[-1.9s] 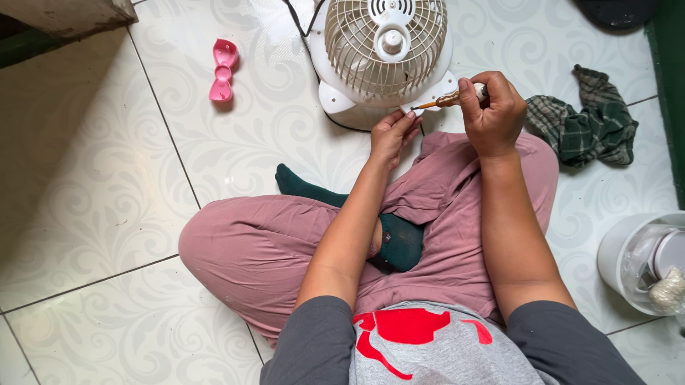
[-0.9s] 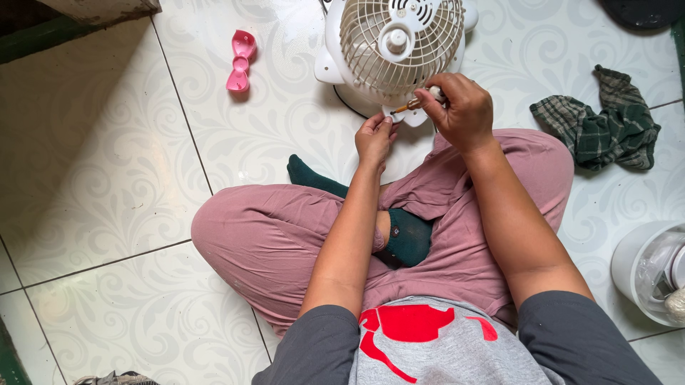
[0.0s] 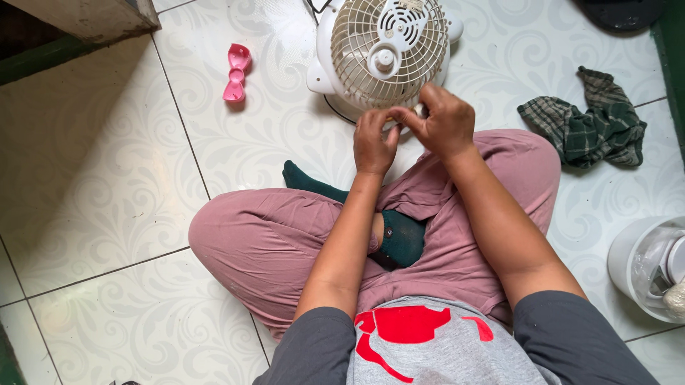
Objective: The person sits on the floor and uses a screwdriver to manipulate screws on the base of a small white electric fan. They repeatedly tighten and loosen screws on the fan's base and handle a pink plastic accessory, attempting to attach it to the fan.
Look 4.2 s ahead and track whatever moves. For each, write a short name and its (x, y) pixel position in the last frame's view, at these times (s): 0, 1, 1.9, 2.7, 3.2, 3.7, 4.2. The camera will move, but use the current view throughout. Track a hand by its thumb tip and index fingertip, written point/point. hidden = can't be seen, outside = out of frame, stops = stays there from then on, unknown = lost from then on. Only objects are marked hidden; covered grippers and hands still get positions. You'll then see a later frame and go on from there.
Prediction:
small white electric fan: (384, 53) (382, 53) (385, 55) (384, 43) (384, 44) (385, 47) (369, 54)
screwdriver with orange shaft: (412, 113) (406, 118) (406, 108) (451, 88) (441, 92) (411, 110) (390, 120)
left hand: (397, 129)/(391, 112) (395, 126)/(396, 108) (377, 114)/(373, 98) (393, 117)/(398, 116) (414, 110)/(419, 107) (401, 121)/(413, 119) (376, 112)/(394, 111)
right hand: (390, 110)/(422, 104) (393, 118)/(414, 109) (394, 109)/(416, 97) (454, 77)/(470, 71) (432, 96)/(441, 72) (405, 104)/(440, 106) (394, 131)/(402, 112)

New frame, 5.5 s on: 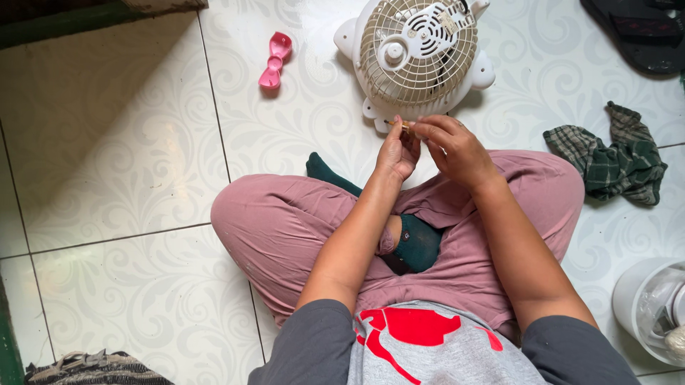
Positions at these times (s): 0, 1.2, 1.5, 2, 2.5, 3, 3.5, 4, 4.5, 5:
right hand: (420, 145)/(419, 127) (411, 131)/(426, 110) (412, 133)/(428, 123) (418, 126)/(432, 123) (412, 139)/(426, 116) (418, 145)/(419, 127) (414, 149)/(413, 130) (412, 144)/(414, 127) (412, 135)/(416, 120) (415, 133)/(423, 120)

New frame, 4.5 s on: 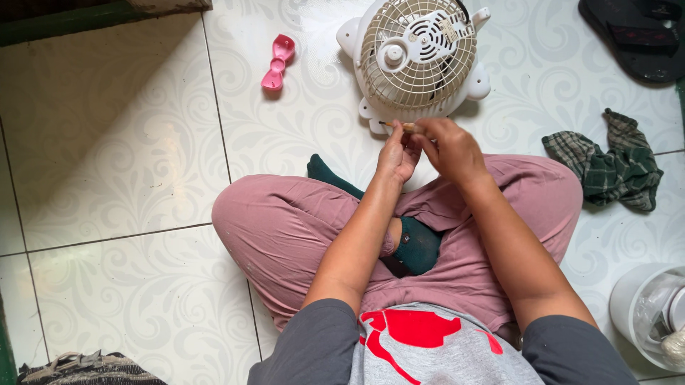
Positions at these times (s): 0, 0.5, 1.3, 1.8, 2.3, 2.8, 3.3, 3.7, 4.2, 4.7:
small white electric fan: (414, 58) (414, 58) (418, 59) (421, 58) (422, 55) (419, 54) (419, 54) (420, 54) (425, 49) (433, 42)
screwdriver with orange shaft: (409, 127) (411, 125) (460, 120) (433, 122) (422, 132) (423, 129) (428, 131) (503, 123) (433, 118) (447, 131)
left hand: (397, 122)/(405, 123) (394, 124)/(405, 124) (396, 131)/(397, 131) (397, 130)/(398, 128) (408, 124)/(419, 124) (407, 126)/(418, 125) (409, 121)/(420, 125) (359, 110)/(368, 95) (367, 109)/(377, 99) (395, 84)/(405, 76)
right hand: (413, 136)/(417, 122) (416, 135)/(424, 122) (474, 108)/(480, 113) (428, 126)/(441, 114) (416, 144)/(430, 127) (425, 144)/(433, 123) (434, 142)/(435, 119) (516, 105)/(530, 91) (401, 137)/(413, 103) (428, 123)/(433, 107)

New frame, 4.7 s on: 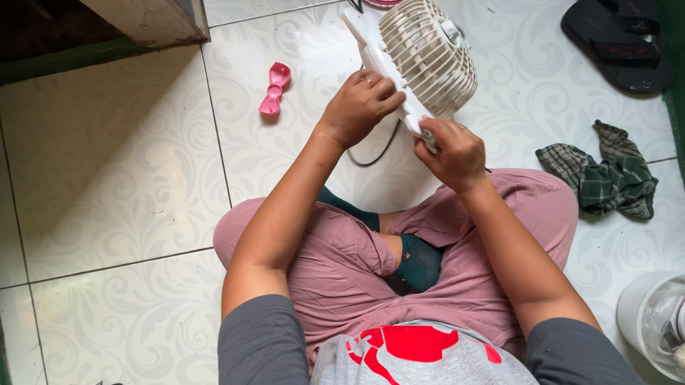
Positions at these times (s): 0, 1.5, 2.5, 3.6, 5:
small white electric fan: (420, 64) (426, 86) (420, 79) stops
screwdriver with orange shaft: (439, 144) (511, 121) (549, 150) (500, 167) (482, 154)
pink plastic bow: (275, 91) (275, 91) (270, 95) (466, 113) (449, 102)
left hand: (388, 103)/(397, 96) (444, 103)/(448, 52) (263, 115)/(261, 103) (461, 107)/(446, 72) (445, 97)/(428, 80)
right hand: (421, 138)/(425, 123) (480, 117)/(490, 103) (556, 112)/(552, 118) (471, 146)/(488, 137) (449, 138)/(470, 122)

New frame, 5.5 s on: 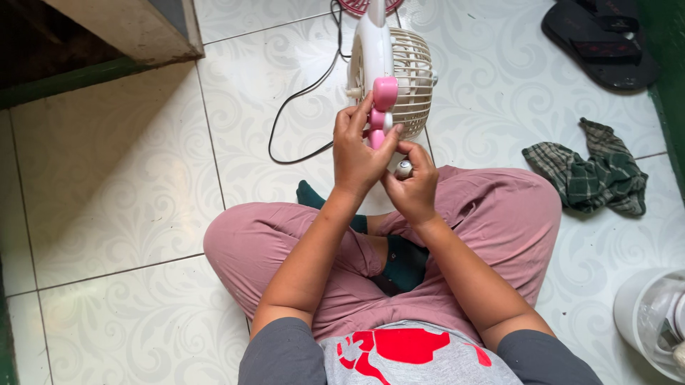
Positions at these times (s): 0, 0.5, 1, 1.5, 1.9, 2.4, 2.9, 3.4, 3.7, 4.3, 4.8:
small white electric fan: (390, 77) (364, 88) (362, 86) (356, 91) stops
screwdriver with orange shaft: (405, 173) (356, 178) (388, 175) (387, 175) (388, 175) (392, 157) (395, 97) (396, 89) (392, 90) (381, 92) (376, 137)
pink plastic bow: (380, 113) (329, 109) (324, 112) (322, 113) (316, 112) (282, 107) (319, 106) (332, 115) (331, 120) (305, 95) (306, 122)
left hand: (399, 128)/(372, 91) (339, 122)/(323, 81) (343, 122)/(322, 85) (309, 107)/(319, 92) (305, 106)/(320, 92) (288, 107)/(284, 79) (344, 130)/(329, 89) (343, 161)/(332, 120) (347, 165)/(330, 128) (335, 135)/(306, 99) (332, 132)/(310, 129)
right hand: (378, 163)/(392, 145) (333, 177)/(336, 144) (361, 163)/(360, 139) (361, 162)/(360, 139) (362, 161)/(360, 141) (360, 139)/(362, 113) (367, 78)/(364, 70) (366, 83)/(361, 74) (363, 87)/(357, 77) (353, 80)/(344, 56) (336, 155)/(322, 117)

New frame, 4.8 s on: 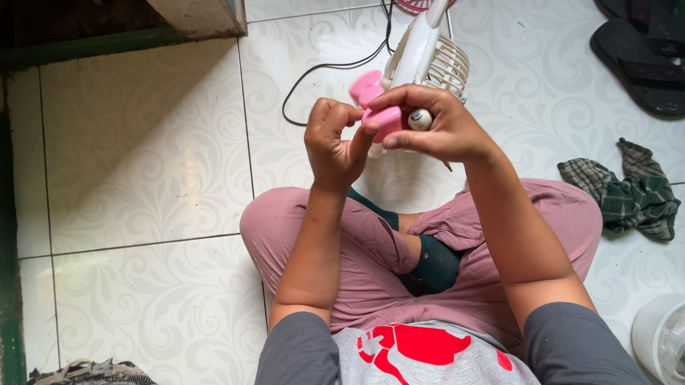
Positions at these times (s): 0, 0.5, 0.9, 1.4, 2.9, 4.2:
screwdriver with orange shaft: (429, 132) (462, 132) (454, 147) (449, 145) (448, 148) (441, 149)
pink plastic bow: (374, 106) (378, 93) (398, 104) (389, 102) stops
left hand: (387, 121)/(363, 116) (376, 95)/(378, 82) (397, 99)/(393, 91) (388, 99)/(387, 84) stops
right hand: (386, 145)/(376, 106) (467, 56)/(442, 45) (433, 105)/(431, 83) (426, 106)/(427, 81) (419, 110)/(421, 82) (417, 111)/(414, 94)

